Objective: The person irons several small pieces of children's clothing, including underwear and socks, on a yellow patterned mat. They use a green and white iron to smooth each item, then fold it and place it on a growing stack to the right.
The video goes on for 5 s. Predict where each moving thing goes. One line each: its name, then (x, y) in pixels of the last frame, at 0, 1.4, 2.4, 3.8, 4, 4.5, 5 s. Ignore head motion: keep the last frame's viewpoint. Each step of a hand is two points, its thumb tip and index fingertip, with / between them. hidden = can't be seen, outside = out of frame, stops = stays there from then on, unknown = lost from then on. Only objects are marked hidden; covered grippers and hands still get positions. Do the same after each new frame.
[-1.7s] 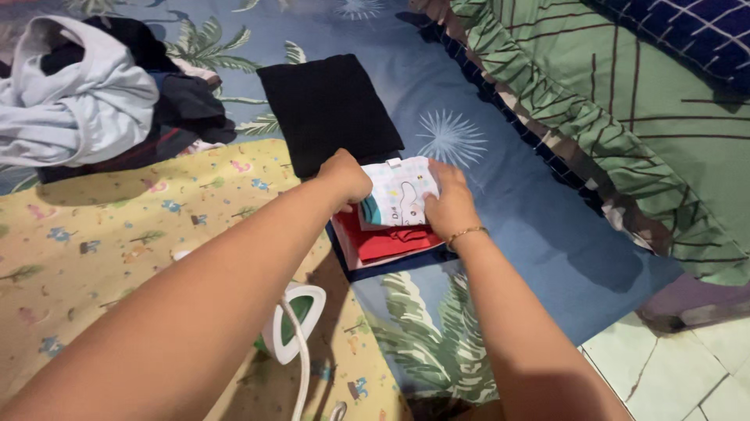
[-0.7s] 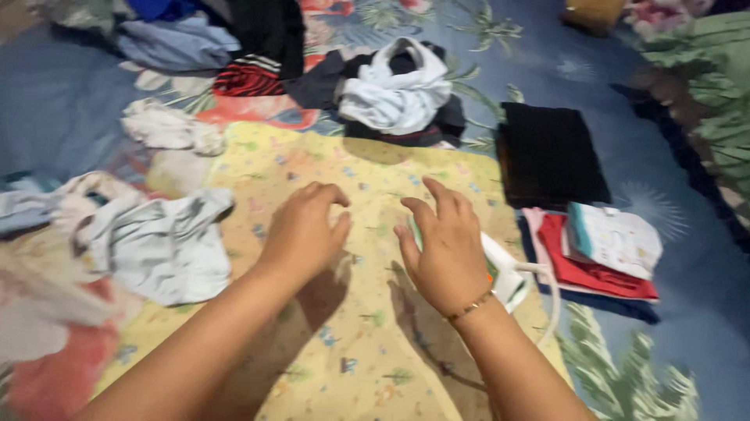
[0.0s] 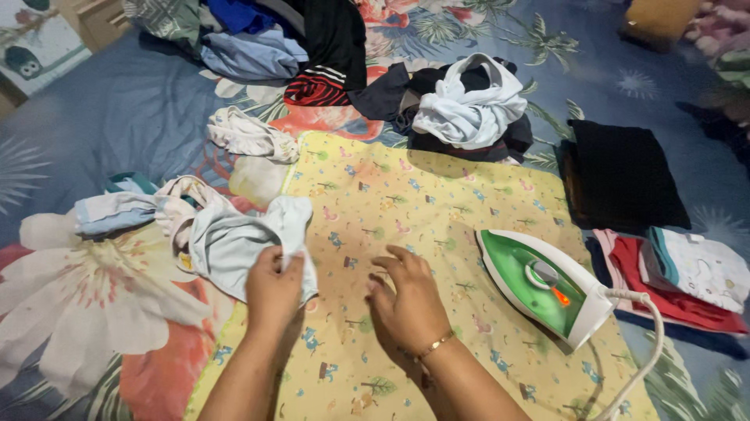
green and white iron: (544, 284) (544, 284) (544, 284) (544, 284) (526, 283) (416, 278) (411, 276)
pale blue-white underwear: (250, 246) (430, 283) (406, 285) (391, 288) (398, 284) (364, 286) (362, 290)
left hand: (302, 253)/(289, 248) (363, 237)/(347, 226) (343, 331)/(343, 321) (360, 238)/(341, 206) (346, 280)/(323, 264) (339, 278)/(328, 263) (330, 273)/(324, 258)
right hand: (371, 282)/(373, 257) (524, 273)/(523, 261) (460, 349)/(466, 339) (494, 241)/(521, 209) (500, 252)/(542, 243) (397, 244)/(428, 246) (382, 240)/(419, 242)

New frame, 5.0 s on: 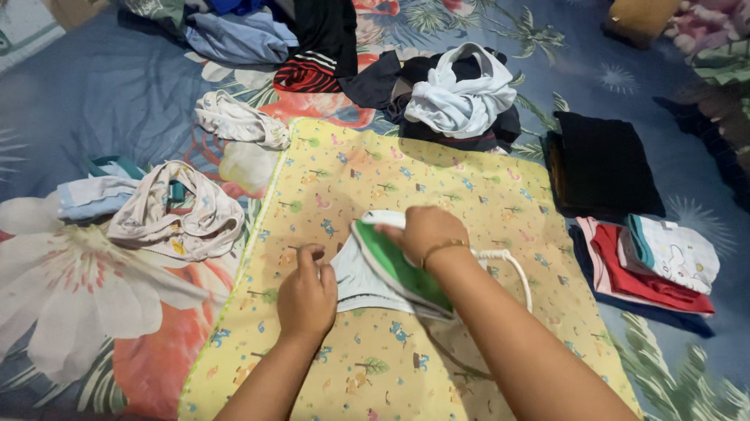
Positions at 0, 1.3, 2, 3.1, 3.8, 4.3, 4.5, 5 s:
green and white iron: (404, 264) (319, 284) (499, 294) (489, 248) (506, 251) (506, 251) (506, 251) (493, 248)
pale blue-white underwear: (357, 278) (413, 262) (392, 262) (403, 280) (396, 280) (393, 282) stops
left hand: (326, 262)/(318, 247) (268, 219)/(252, 210) (390, 291)/(390, 264) (395, 300)/(396, 296) (345, 263)/(338, 252) (360, 275)/(355, 249) (386, 290)/(373, 254) (316, 261)/(298, 268)
right hand: (377, 230)/(412, 231) (285, 271)/(317, 257) (464, 280)/(501, 279) (467, 220)/(499, 226) (448, 270)/(451, 257) (429, 282)/(431, 266) (386, 302)/(412, 263) (483, 221)/(515, 225)

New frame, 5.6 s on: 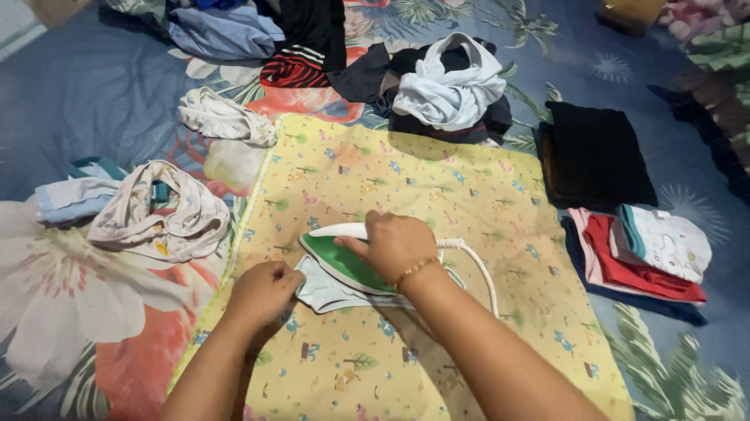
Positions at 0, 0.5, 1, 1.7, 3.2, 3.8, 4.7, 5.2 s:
green and white iron: (361, 258) (363, 271) (511, 268) (492, 255) (510, 270) (513, 268) (437, 248) (478, 293)
pale blue-white underwear: (346, 292) (330, 293) (384, 280) (430, 266) (437, 267) (438, 275) (418, 281) (418, 281)
left hand: (298, 277)/(291, 288) (298, 280)/(290, 291) (320, 256)/(308, 256) (470, 299)/(463, 285) (435, 240)/(419, 230) (452, 329)/(441, 288) (358, 228)/(344, 220) (375, 251)/(363, 250)
right hand: (338, 241)/(378, 235) (341, 254)/(377, 250) (491, 246)/(526, 249) (484, 223)/(516, 234) (503, 243)/(537, 248) (505, 233)/(541, 243) (424, 220)/(459, 224) (478, 292)/(506, 273)

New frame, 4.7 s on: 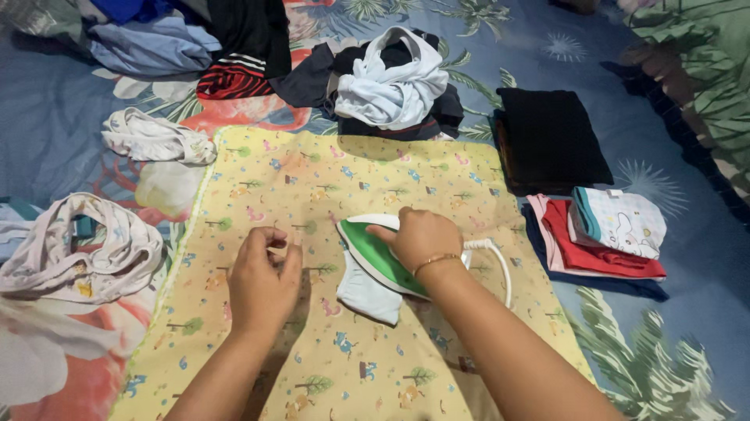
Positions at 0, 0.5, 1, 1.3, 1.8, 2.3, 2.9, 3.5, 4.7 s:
green and white iron: (393, 251) (438, 293) (471, 249) (498, 258) stops
pale blue-white underwear: (367, 292) (367, 292) (397, 259) (567, 240) (646, 194) (615, 207) (621, 213) stops
white underwear with colorful print: (158, 138) (158, 138) (158, 138) (158, 138) (158, 138) (158, 138) (158, 138) (158, 138) (300, 222)
left hand: (294, 246)/(280, 239) (323, 265)/(312, 265) (401, 255)/(377, 239) (582, 223)/(576, 194) (622, 174)/(590, 144) (585, 183)/(576, 159) (457, 178)/(443, 159) (195, 180)/(195, 170) (208, 170)/(220, 192)
right hand: (366, 228)/(405, 227) (424, 298)/(454, 273) (465, 231)/(484, 214) (584, 185)/(542, 196) (689, 189)/(674, 189) (652, 195)/(658, 179) (484, 179)/(490, 154) (228, 186)/(228, 165) (346, 201)/(350, 185)

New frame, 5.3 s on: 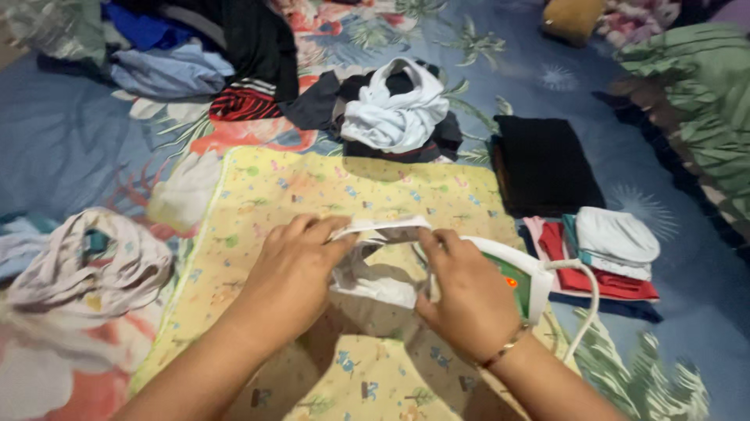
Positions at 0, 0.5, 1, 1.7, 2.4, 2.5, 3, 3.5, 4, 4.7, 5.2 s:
green and white iron: (510, 278) (510, 278) (510, 278) (510, 278) (510, 278) (510, 278) (510, 278) (510, 278) (510, 278) (467, 264) (338, 257)
white underwear with colorful print: (381, 260) (373, 285) (361, 222) (345, 267) (340, 253) (339, 286) (340, 290) (339, 281) (336, 275) (332, 293) (277, 306)
left hand: (319, 269)/(352, 239) (291, 305)/(285, 285) (296, 237)/(280, 225) (284, 307)/(292, 290) (277, 293)/(280, 286) (285, 339)/(278, 335) (335, 237)/(315, 239) (329, 259)/(321, 231) (332, 266)/(326, 236) (304, 306)/(280, 306) (292, 305)/(274, 308)
right hand: (418, 294)/(421, 232) (450, 301)/(463, 291) (438, 258)/(431, 247) (425, 297)/(418, 285) (425, 291)/(408, 281) (411, 332)/(414, 331) (355, 249)/(353, 244) (360, 256)/(364, 236) (354, 258)/(351, 236) (439, 239)/(481, 240) (319, 224)/(351, 230)

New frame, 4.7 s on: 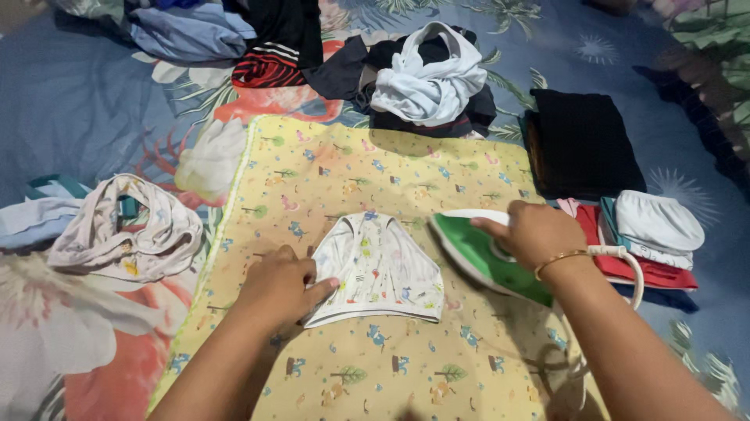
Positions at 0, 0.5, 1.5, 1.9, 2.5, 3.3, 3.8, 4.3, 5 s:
green and white iron: (498, 251) (365, 235) (292, 292) (315, 303) (462, 289) (453, 244) (455, 245) (394, 277) (429, 285)
white underwear with colorful print: (375, 271) (318, 281) (362, 269) (362, 269) (364, 263) (385, 282) (392, 299) (332, 319) (343, 315)
left hand: (334, 282)/(309, 281) (323, 281)/(304, 282) (232, 223)/(220, 208) (241, 230)/(237, 225) (359, 299)/(357, 291) (362, 243)/(366, 234) (352, 319)/(357, 296) (280, 293)/(270, 310) (299, 328)/(282, 346)
right hand: (474, 223)/(517, 227) (351, 202)/(382, 209) (269, 279)/(309, 269) (293, 294)/(331, 278) (446, 279)/(481, 271) (441, 212)/(474, 220) (443, 211)/(476, 220) (378, 277)/(413, 255) (410, 286)/(442, 262)

